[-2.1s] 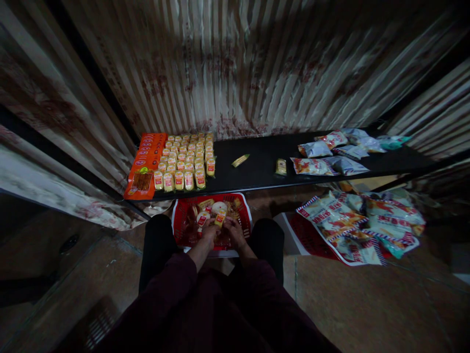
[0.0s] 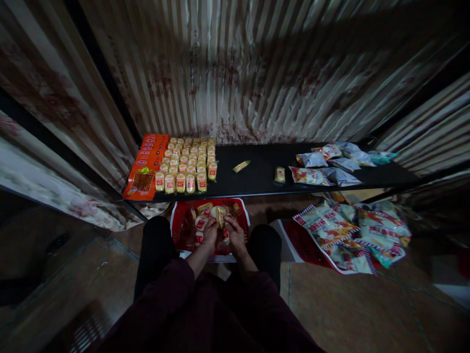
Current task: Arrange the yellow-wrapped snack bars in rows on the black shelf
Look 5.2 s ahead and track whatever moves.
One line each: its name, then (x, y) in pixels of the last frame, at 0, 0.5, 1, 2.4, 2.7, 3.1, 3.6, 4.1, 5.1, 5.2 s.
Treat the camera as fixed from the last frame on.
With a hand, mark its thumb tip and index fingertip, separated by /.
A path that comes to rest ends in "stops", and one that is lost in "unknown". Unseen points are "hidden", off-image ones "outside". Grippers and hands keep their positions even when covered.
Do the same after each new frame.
yellow-wrapped snack bar with red label: (220, 219) (218, 220) (218, 222) (220, 222) (220, 222) (223, 222) (223, 220) (224, 217) (225, 209) (226, 208)
right hand: (225, 223)/(224, 218) (225, 223)/(224, 219) (224, 226)/(221, 223) (224, 227)/(223, 224) (225, 227)/(223, 223) (224, 225)/(222, 222) (226, 224)/(222, 221) (227, 222)/(224, 220) (227, 218)/(229, 210) (228, 217)/(230, 210)

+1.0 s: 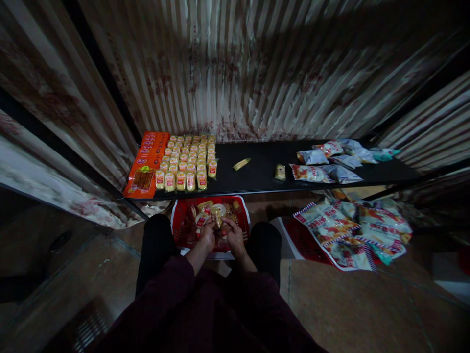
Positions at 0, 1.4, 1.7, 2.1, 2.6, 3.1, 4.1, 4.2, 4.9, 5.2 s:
yellow-wrapped snack bar with red label: (218, 220) (220, 220) (220, 219) (223, 219) (223, 217) (224, 215) (225, 207) (226, 206) (225, 200) (224, 196)
left hand: (218, 222)/(217, 217) (217, 224)/(216, 219) (218, 225)/(217, 219) (221, 226)/(222, 220) (222, 223)/(220, 217) (223, 223)/(222, 214) (221, 218)/(221, 211) (221, 217)/(221, 210) (221, 210)/(221, 207) (220, 207)/(220, 204)
right hand: (224, 223)/(221, 220) (224, 224)/(224, 221) (225, 225)/(223, 220) (224, 222)/(222, 220) (226, 221)/(222, 219) (228, 219)/(224, 218) (227, 215)/(229, 207) (228, 214)/(230, 207) (228, 209)/(229, 202) (227, 205)/(228, 200)

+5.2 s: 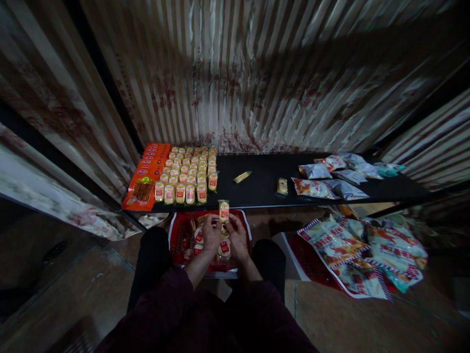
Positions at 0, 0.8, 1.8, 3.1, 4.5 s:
yellow-wrapped snack bar with red label: (224, 211) (218, 191) (214, 188) stops
left hand: (219, 222)/(220, 220) (214, 213)/(215, 199) (213, 208)/(217, 195) (215, 210)/(218, 195) (219, 215)/(220, 203)
right hand: (226, 221)/(228, 215) (220, 200)/(222, 196) (219, 195)/(217, 193) (218, 174)/(215, 171) (222, 190)/(219, 185)

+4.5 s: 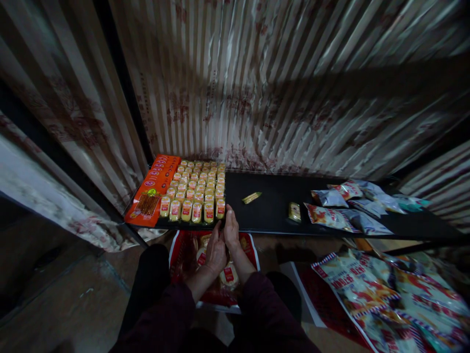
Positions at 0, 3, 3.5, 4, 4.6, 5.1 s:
yellow-wrapped snack bar with red label: hidden hidden hidden hidden (231, 261) (217, 264)
right hand: (230, 211)/(227, 205) (188, 276)/(180, 274) (194, 270)/(189, 261) (211, 270)/(206, 266) (233, 268)/(230, 261) (222, 269)/(219, 262)

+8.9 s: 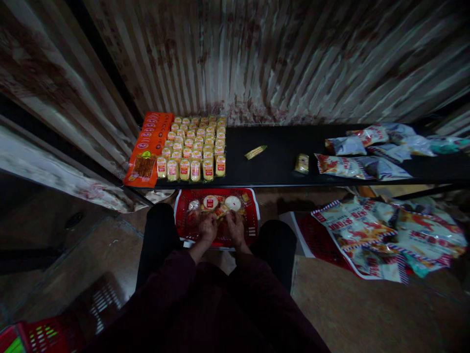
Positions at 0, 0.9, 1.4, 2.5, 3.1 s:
left hand: (213, 223)/(216, 219) (218, 218)/(219, 212) (218, 219)/(219, 213) (218, 222)/(218, 213) (220, 221)/(222, 209)

